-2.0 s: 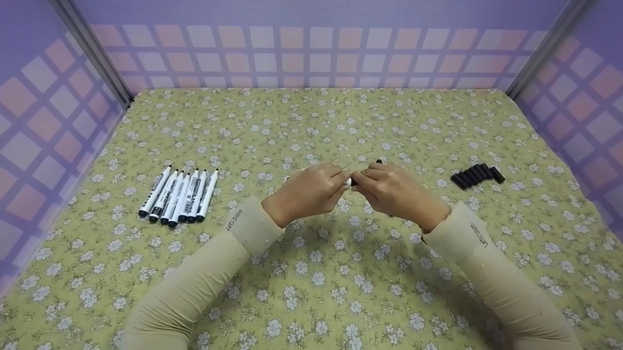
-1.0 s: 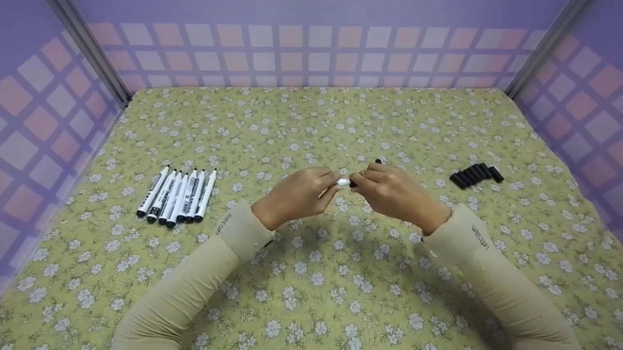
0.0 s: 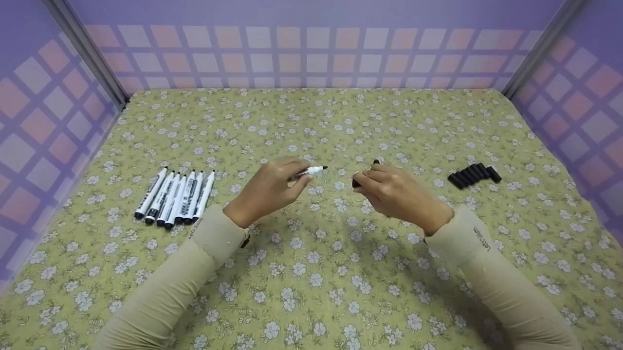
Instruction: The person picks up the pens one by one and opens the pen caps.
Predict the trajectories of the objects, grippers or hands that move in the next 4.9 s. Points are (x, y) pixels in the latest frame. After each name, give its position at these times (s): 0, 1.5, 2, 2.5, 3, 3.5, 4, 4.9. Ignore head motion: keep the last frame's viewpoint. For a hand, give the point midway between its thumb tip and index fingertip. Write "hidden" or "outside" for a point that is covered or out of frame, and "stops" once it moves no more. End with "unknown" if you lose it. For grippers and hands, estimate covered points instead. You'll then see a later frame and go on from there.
white marker pen: (304, 173) (222, 184) (213, 192) (213, 197) stops
black pen cap: (356, 183) (361, 186) (361, 186) (362, 187) (363, 188) (370, 184) (393, 170) (430, 167)
left hand: (309, 171) (227, 168) (213, 177) (214, 179) (215, 178) (223, 173) (255, 172) (302, 184)
right hand: (351, 183) (355, 185) (355, 186) (357, 186) (357, 186) (363, 184) (383, 169) (423, 167)

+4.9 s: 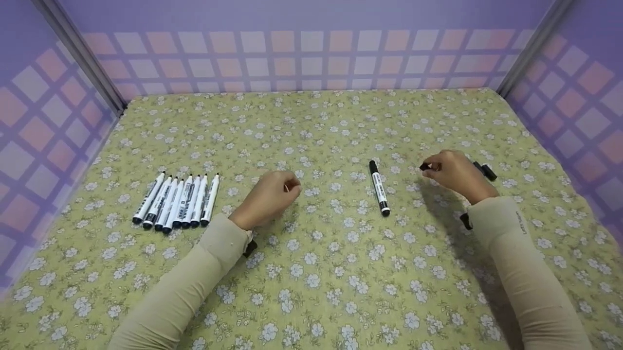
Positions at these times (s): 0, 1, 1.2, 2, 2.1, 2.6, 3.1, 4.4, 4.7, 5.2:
black pen cap: (425, 166) (443, 177) (442, 178) (446, 181) (446, 182) (444, 182) (443, 182) hidden hidden (446, 183)
white marker pen: (380, 191) (380, 191) (380, 191) (380, 191) (380, 191) (384, 195) (374, 193) (351, 168) (346, 165) (348, 175)
black pen cap: (373, 167) (373, 167) (373, 167) (373, 167) (373, 167) (374, 166) (376, 164) (369, 156) (360, 156) (365, 170)
left hand: (298, 185) (349, 177) (357, 173) (371, 174) (372, 175) (374, 179) (373, 177) (354, 161) (348, 158) (350, 168)
right hand: (418, 167) (437, 180) (437, 181) (440, 177) (441, 178) (440, 178) (433, 178) (397, 164) (382, 162) (361, 169)

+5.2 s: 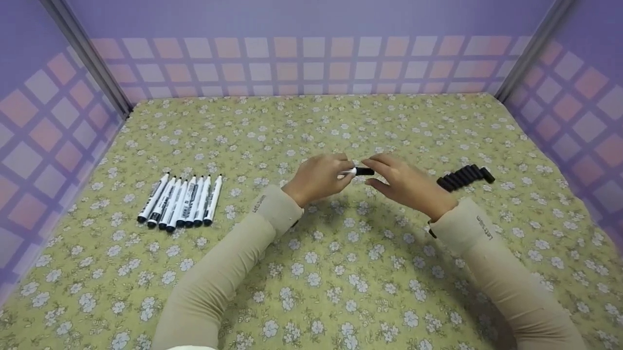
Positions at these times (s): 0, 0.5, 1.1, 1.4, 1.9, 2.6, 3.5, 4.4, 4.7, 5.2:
white marker pen: (348, 172) (343, 184) (341, 186) (339, 184) (340, 183) (340, 183) (318, 174) (277, 169) (259, 179) (236, 185)
black pen cap: (365, 171) (360, 183) (353, 185) (351, 183) (350, 184) (351, 183) (366, 175) (362, 179) stops
left hand: (350, 170) (348, 180) (343, 184) (341, 181) (342, 182) (344, 181) (320, 173) (287, 163) (269, 165) (243, 166)
right hand: (361, 169) (352, 182) (347, 185) (346, 183) (346, 182) (347, 181) (361, 175) (358, 179) stops

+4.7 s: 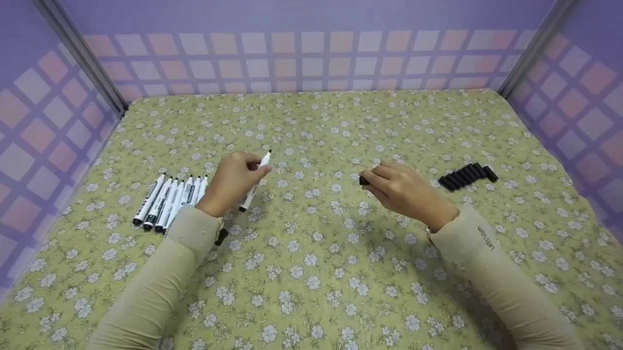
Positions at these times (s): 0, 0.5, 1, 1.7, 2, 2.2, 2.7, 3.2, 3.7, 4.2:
white marker pen: (256, 181) (233, 187) (219, 196) (217, 200) stops
black pen cap: (363, 180) (364, 182) (364, 184) (364, 185) (366, 185) (367, 185) (374, 183) (394, 174) (418, 166) (436, 169)
left hand: (267, 165) (240, 166) (224, 179) (219, 186) (218, 186) (217, 186) (224, 177) (248, 173) (278, 179) (298, 193)
right hand: (359, 180) (358, 181) (358, 183) (359, 185) (360, 186) (361, 185) (367, 183) (387, 174) (411, 167) (427, 169)

